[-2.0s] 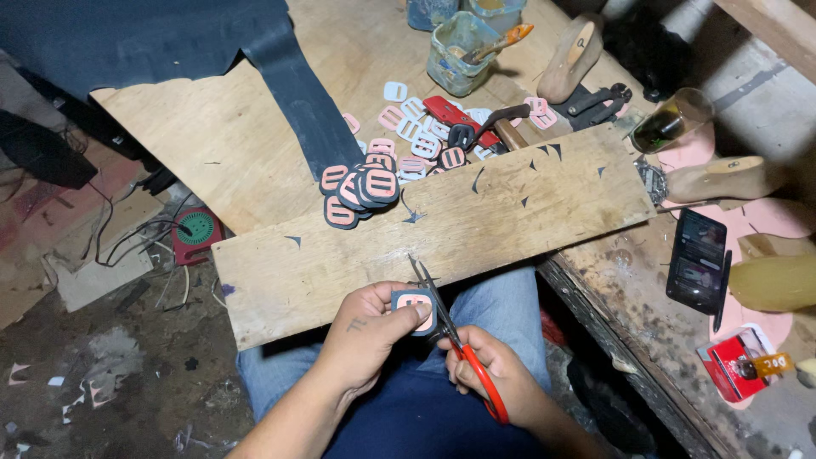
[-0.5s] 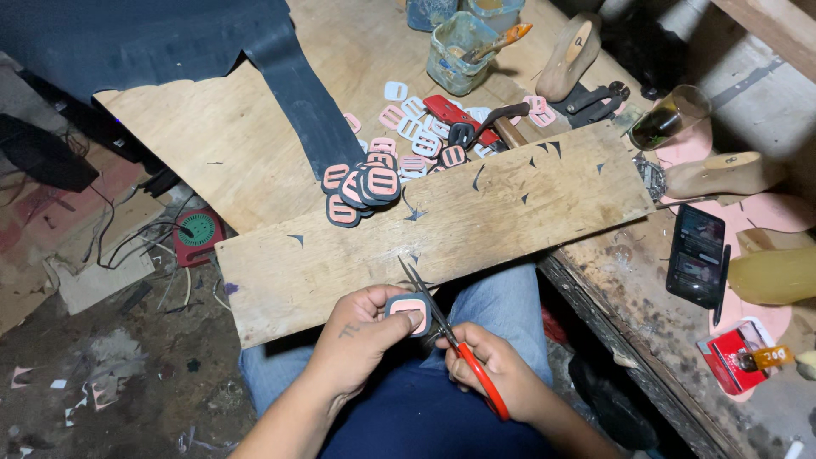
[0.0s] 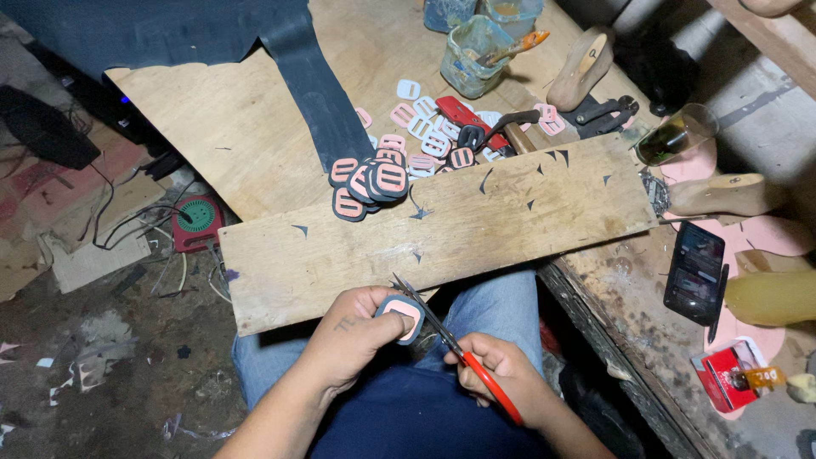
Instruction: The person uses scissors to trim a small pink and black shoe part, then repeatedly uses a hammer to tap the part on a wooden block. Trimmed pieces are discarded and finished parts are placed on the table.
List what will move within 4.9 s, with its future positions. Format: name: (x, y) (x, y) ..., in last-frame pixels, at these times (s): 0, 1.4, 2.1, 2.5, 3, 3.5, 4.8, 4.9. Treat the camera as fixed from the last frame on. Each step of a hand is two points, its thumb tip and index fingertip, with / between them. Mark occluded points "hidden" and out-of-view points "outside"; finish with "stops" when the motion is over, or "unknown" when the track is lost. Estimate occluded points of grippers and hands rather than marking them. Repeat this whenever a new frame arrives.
red-handled scissors: (459, 351) (594, 186) (612, 205) stops
pink and black buckle piece: (400, 317) (369, 265) (374, 272) (374, 272) (374, 272) (374, 272) (382, 284) (383, 288)
long wooden plank: (440, 229) (440, 229) (440, 229) (436, 234) (444, 250) (454, 252) stops
stack of pink and black buckle pieces: (371, 182) (371, 182) (371, 182) (371, 182) (379, 193) (362, 154) (358, 161) (358, 161)
left hand: (407, 322)/(419, 319) (371, 269)/(363, 248) (451, 428)/(461, 401) (469, 445)/(487, 409) (397, 257)/(415, 221) (346, 200)/(364, 173) (384, 296)/(368, 259) (384, 302)/(371, 272)
right hand: (458, 374)/(450, 364) (589, 212)/(617, 199) (487, 282)/(474, 294) (501, 259)/(491, 268) (503, 278)/(492, 283) (501, 283)/(487, 289) stops

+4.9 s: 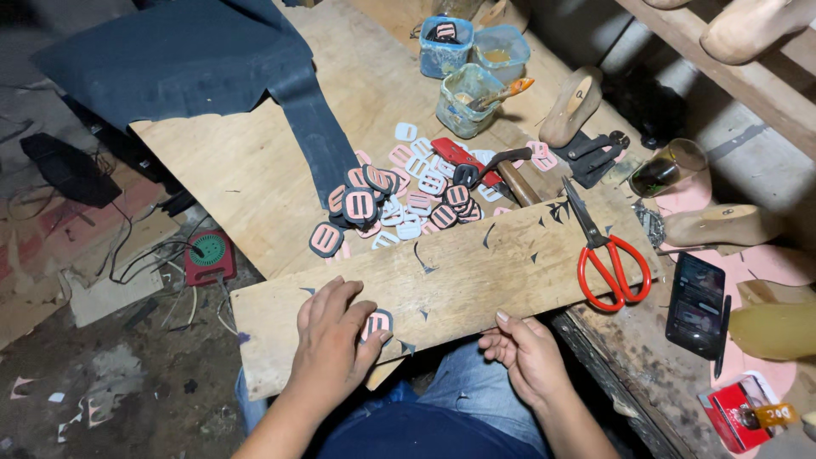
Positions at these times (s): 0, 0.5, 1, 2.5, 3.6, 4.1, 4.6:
red-handled scissors: (602, 249) (602, 249) (594, 235) (545, 165) stops
pink and black buckle piece: (376, 326) (381, 337) (352, 343) (190, 412) outside (166, 393) (143, 372)
long wooden plank: (447, 288) (439, 294) (439, 294) (417, 385) (381, 406) (380, 387) (369, 389)
left hand: (383, 337)/(370, 307) (377, 358)/(376, 321) (354, 350)/(340, 325) (207, 402)/(214, 401) (182, 432)/(188, 433) (194, 372)/(196, 373) (169, 349)/(163, 352)
right hand: (503, 315)/(489, 325) (575, 297)/(581, 293) (599, 264)/(626, 247) (450, 314)/(476, 317) (441, 353)/(453, 342) (440, 332)/(449, 325) (467, 316)/(471, 308)

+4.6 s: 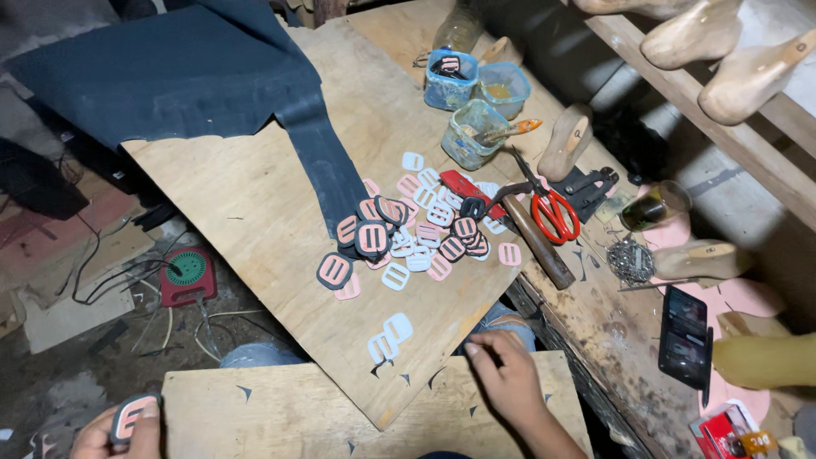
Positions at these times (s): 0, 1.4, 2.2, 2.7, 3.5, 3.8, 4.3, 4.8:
pink and black buckle piece: (134, 418) (257, 279) (273, 267) (284, 290) (283, 295) (280, 291) (282, 290) (286, 293)
wooden-handled hammer: (533, 235) (364, 303) (310, 292) (326, 263) (252, 249) (243, 242) (251, 234) (259, 240)
left hand: (155, 386)/(147, 389) (251, 280)/(257, 277) (263, 269)/(270, 267) (280, 287)/(282, 281) (273, 290)/(270, 288) stops
right hand: (471, 347)/(474, 338) (384, 316)/(404, 290) (304, 314)/(303, 289) (323, 308)/(336, 282) (285, 288)/(292, 264) (281, 280)/(285, 257) (281, 277)/(287, 254) (293, 277)/(297, 254)

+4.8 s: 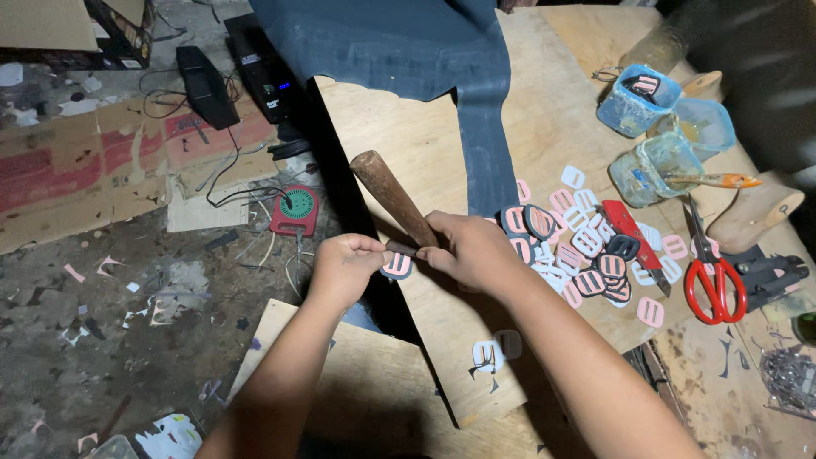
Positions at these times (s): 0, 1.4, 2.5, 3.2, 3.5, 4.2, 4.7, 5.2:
left hand: (389, 254)/(385, 252) (389, 256)/(386, 254) (408, 294)/(407, 293) (384, 258)/(383, 250) (384, 253)/(382, 247) (386, 254)/(383, 252) (388, 254)/(385, 254) (389, 257)/(386, 258)

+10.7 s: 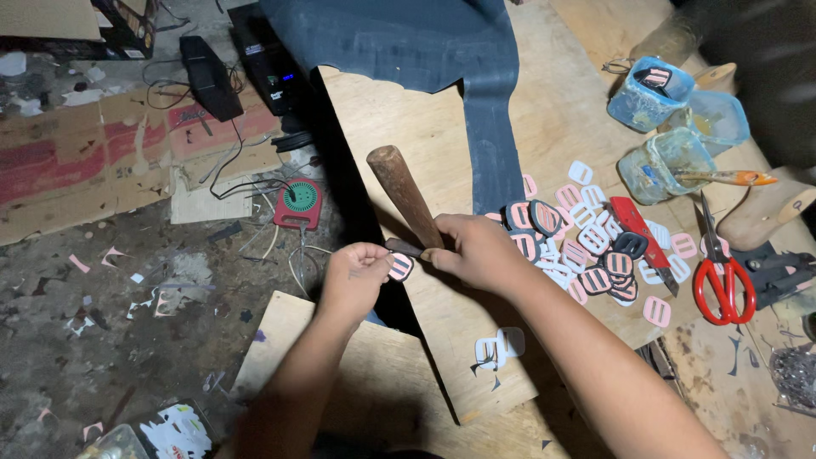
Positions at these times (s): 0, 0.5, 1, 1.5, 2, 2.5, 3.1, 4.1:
pink and black buckle piece: (399, 265) (399, 265) (401, 265) (405, 265) (383, 284) (348, 364) (338, 364) (344, 362)
wooden-handled hammer: (411, 207) (409, 214) (391, 210) (396, 209) (490, 224) (480, 424) (410, 391) (407, 368)
left hand: (393, 253)/(393, 254) (385, 254)/(388, 247) (396, 261)/(394, 259) (399, 260)/(395, 262) (373, 279)/(373, 273) (340, 358)/(337, 349) (346, 382)/(343, 373) (354, 378)/(347, 364)
right hand: (429, 259)/(433, 239) (432, 263)/(437, 243) (421, 259)/(427, 240) (425, 254)/(426, 240) (454, 272)/(456, 260) (468, 403)/(436, 365) (396, 392)/(392, 354) (386, 373)/(387, 335)

